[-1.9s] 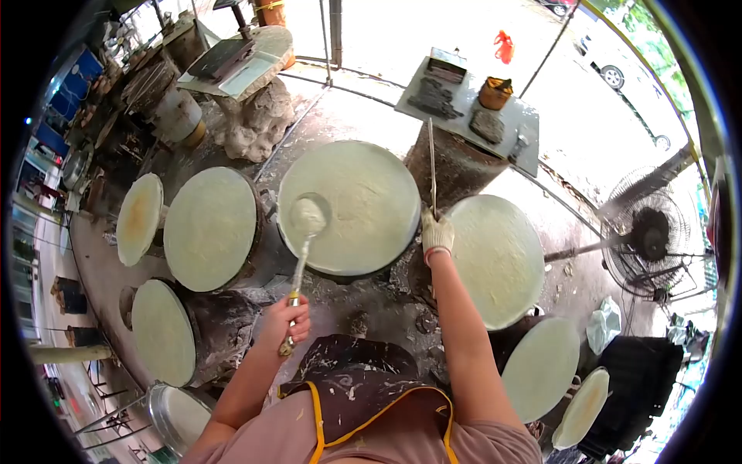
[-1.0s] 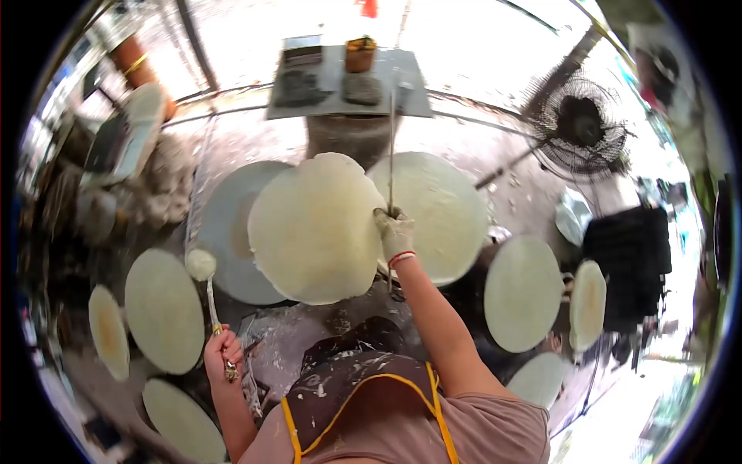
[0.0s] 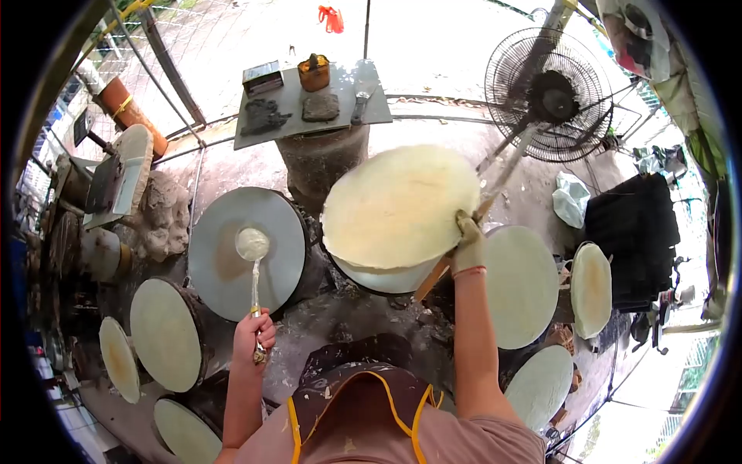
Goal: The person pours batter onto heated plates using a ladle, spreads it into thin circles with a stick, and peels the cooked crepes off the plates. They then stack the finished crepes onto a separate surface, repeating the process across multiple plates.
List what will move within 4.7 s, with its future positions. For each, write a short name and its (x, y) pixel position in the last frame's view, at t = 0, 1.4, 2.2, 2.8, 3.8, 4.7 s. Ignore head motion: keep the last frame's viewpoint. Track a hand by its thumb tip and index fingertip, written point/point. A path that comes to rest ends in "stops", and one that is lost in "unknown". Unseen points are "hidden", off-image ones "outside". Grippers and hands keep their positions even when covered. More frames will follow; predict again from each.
long-handled metal ladle: (255, 285) (466, 338) (462, 350) outside outside outside
flat wooden spreading stick: (478, 216) hidden (586, 303) (337, 389) outside (324, 434)
thin round crepe: (400, 206) (603, 303) (592, 289) stops
left hand: (261, 315)/(265, 311) (462, 357)/(465, 354) (460, 371)/(460, 368) outside outside outside
right hand: (461, 214)/(455, 210) (638, 310)/(636, 308) (588, 306)/(590, 304) (379, 397)/(368, 390) outside (354, 437)/(336, 427)

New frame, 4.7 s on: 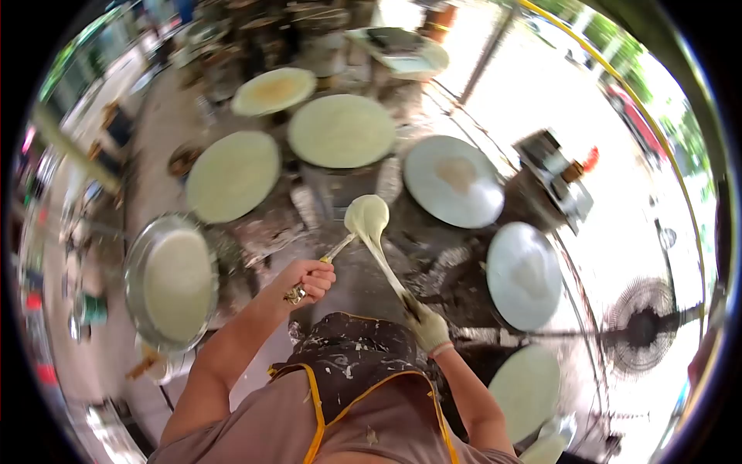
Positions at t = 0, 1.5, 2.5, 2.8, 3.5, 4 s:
long-handled metal ladle: (337, 248) (551, 245) (527, 218) (537, 207) (507, 208) (496, 254)
flat wooden spreading stick: (397, 288) (534, 302) (545, 287) (545, 272) (536, 281) (551, 303)
left hand: (329, 265)/(319, 269) (532, 237)/(534, 238) (498, 199)/(513, 203) (510, 210)/(519, 203) (494, 228)/(493, 227) (473, 272)/(476, 260)
right hand: (409, 315)/(409, 295) (536, 300)/(531, 302) (544, 291)/(541, 290) (542, 289)/(538, 287) (540, 298)/(535, 296) (545, 315)/(542, 313)

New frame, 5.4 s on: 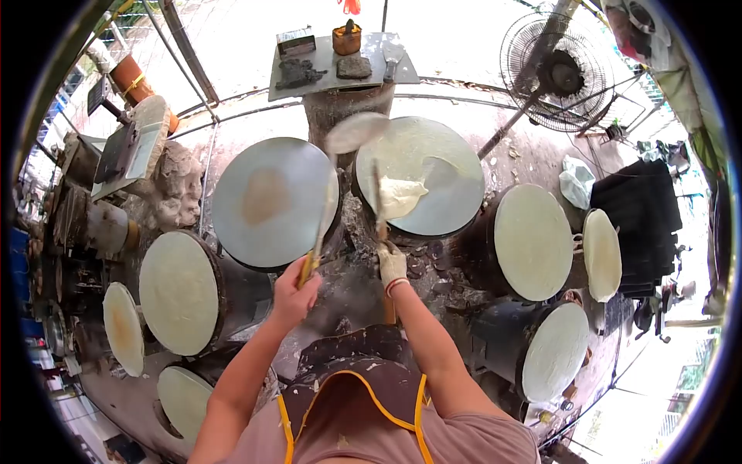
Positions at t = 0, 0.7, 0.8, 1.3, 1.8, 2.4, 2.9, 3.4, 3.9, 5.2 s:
long-handled metal ladle: (323, 215) (254, 277) (264, 284) (384, 287) (430, 270) (395, 257) (430, 260) (417, 222) (431, 225) (246, 175)
flat wooden spreading stick: (381, 232) (409, 251) (418, 249) (449, 251) (478, 237) (471, 208) (473, 203) (478, 225) (477, 219) (314, 198)
left hand: (318, 277)/(317, 260) (268, 330)/(270, 317) (281, 335)/(282, 323) (400, 343)/(399, 329) (441, 333)/(436, 320) (398, 304)/(395, 295) (431, 298)/(430, 294) (429, 257)/(424, 257) (435, 264)/(436, 265) (239, 212)/(237, 204)
right hand: (380, 247)/(378, 245) (403, 262)/(402, 263) (406, 257)/(407, 258) (461, 274)/(460, 273) (484, 257)/(484, 253) (474, 225)/(471, 218) (479, 211)/(477, 206) (475, 245)/(472, 237) (476, 229)/(473, 224) (313, 205)/(315, 202)

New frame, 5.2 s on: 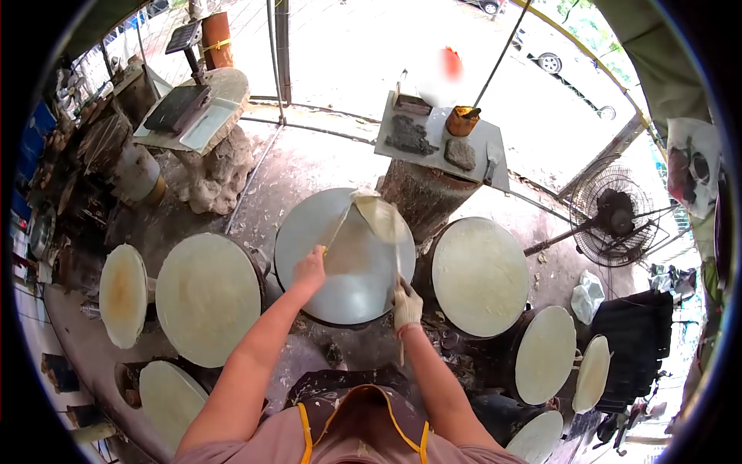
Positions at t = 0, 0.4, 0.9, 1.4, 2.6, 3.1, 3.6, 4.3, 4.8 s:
long-handled metal ladle: (339, 227) (313, 224) (289, 237) (271, 267) (239, 357) (272, 378) (251, 391) (215, 426) (252, 426)
flat wooden spreading stick: (399, 278) (391, 277) (355, 250) (375, 247) (351, 253) (368, 282) (397, 317) (328, 354) (339, 359)
left hand: (319, 262)/(319, 253) (289, 264)/(295, 238) (258, 275)/(269, 252) (249, 313)/(253, 291) (278, 382)/(269, 373) (310, 402)/(300, 391) (277, 422)/(274, 409) (235, 456)/(234, 450) (273, 457)/(275, 453)
right hand: (398, 286)/(396, 281) (383, 279)/(385, 277) (362, 265)/(363, 258) (371, 261)/(370, 257) (372, 250)/(369, 255) (392, 272)/(388, 275) (398, 333)/(393, 327) (321, 356)/(323, 354) (346, 367)/(345, 363)

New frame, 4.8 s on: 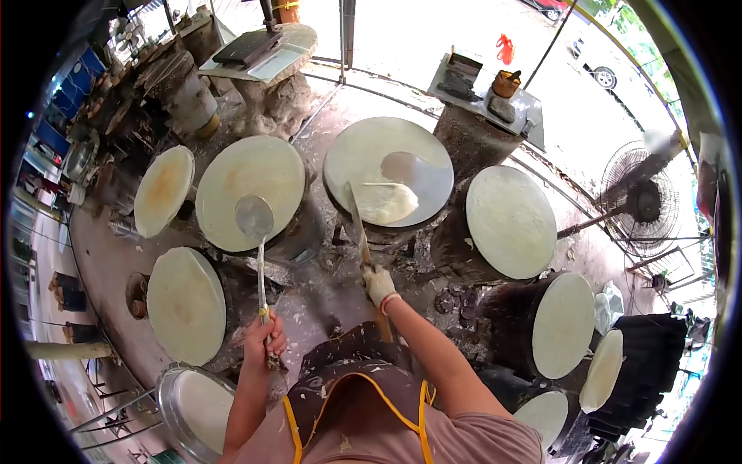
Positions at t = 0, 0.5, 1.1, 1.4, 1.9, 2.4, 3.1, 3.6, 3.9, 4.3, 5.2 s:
long-handled metal ladle: (261, 276) (377, 264) (351, 239) (328, 245) (352, 246) (370, 253) (370, 200) (337, 267) (248, 332) (170, 393) (162, 404)
flat wooden spreading stick: (365, 255) (441, 222) (450, 186) (435, 213) (440, 194) (424, 182) (437, 211) (435, 214) (395, 219) (177, 252) (180, 253)
left hand: (268, 320)/(273, 317) (384, 312)/(386, 308) (358, 291)/(359, 286) (335, 288)/(335, 283) (359, 282)/(357, 277) (374, 277)/(374, 283) (378, 233)/(378, 235) (345, 296)/(347, 307) (272, 356)/(275, 364) (185, 402)/(188, 407) (175, 411)/(177, 412)
right hand: (370, 264)/(370, 263) (442, 247)/(441, 244) (448, 192)/(451, 185) (436, 217)/(437, 210) (441, 206)/(440, 203) (438, 190)/(433, 189) (435, 222)/(431, 221) (433, 215)/(431, 225) (385, 224)/(386, 228) (187, 267)/(200, 262) (184, 263)/(188, 262)

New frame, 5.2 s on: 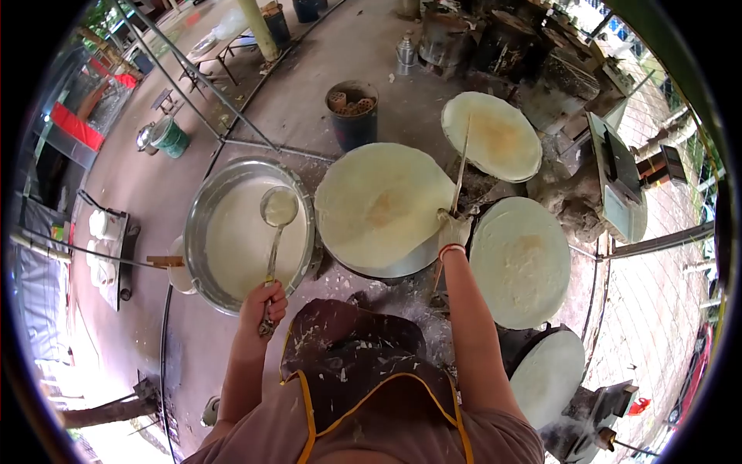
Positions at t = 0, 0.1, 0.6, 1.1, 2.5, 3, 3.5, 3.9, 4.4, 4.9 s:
long-handled metal ladle: (274, 255) (274, 262) (359, 255) (348, 271) (304, 281) (373, 289) (406, 284) (351, 269) (326, 246) (307, 246)
flat wooden spreading stick: (454, 203) (455, 208) (431, 269) (402, 288) (386, 287) (567, 326) (558, 313) (574, 299) (616, 202) (513, 108)
thin round crepe: (519, 262) (519, 262) (519, 262) (519, 262) (519, 262) (519, 262) (523, 258) (526, 260) (539, 190) (531, 114)
left hand: (275, 282)/(275, 286) (279, 290)/(279, 293) (356, 299)/(350, 295) (361, 302)/(357, 305) (308, 316)/(308, 315) (363, 318)/(360, 323) (391, 314)/(392, 315) (341, 299)/(342, 298) (321, 275)/(321, 278) (314, 275)/(312, 281)
right hand: (445, 212)/(446, 216) (445, 219)/(448, 222) (429, 291)/(432, 280) (401, 305)/(401, 293) (397, 310)/(401, 300) (558, 325)/(555, 324) (554, 303)/(550, 305) (568, 289)/(566, 291) (607, 199)/(604, 197) (534, 118)/(536, 120)

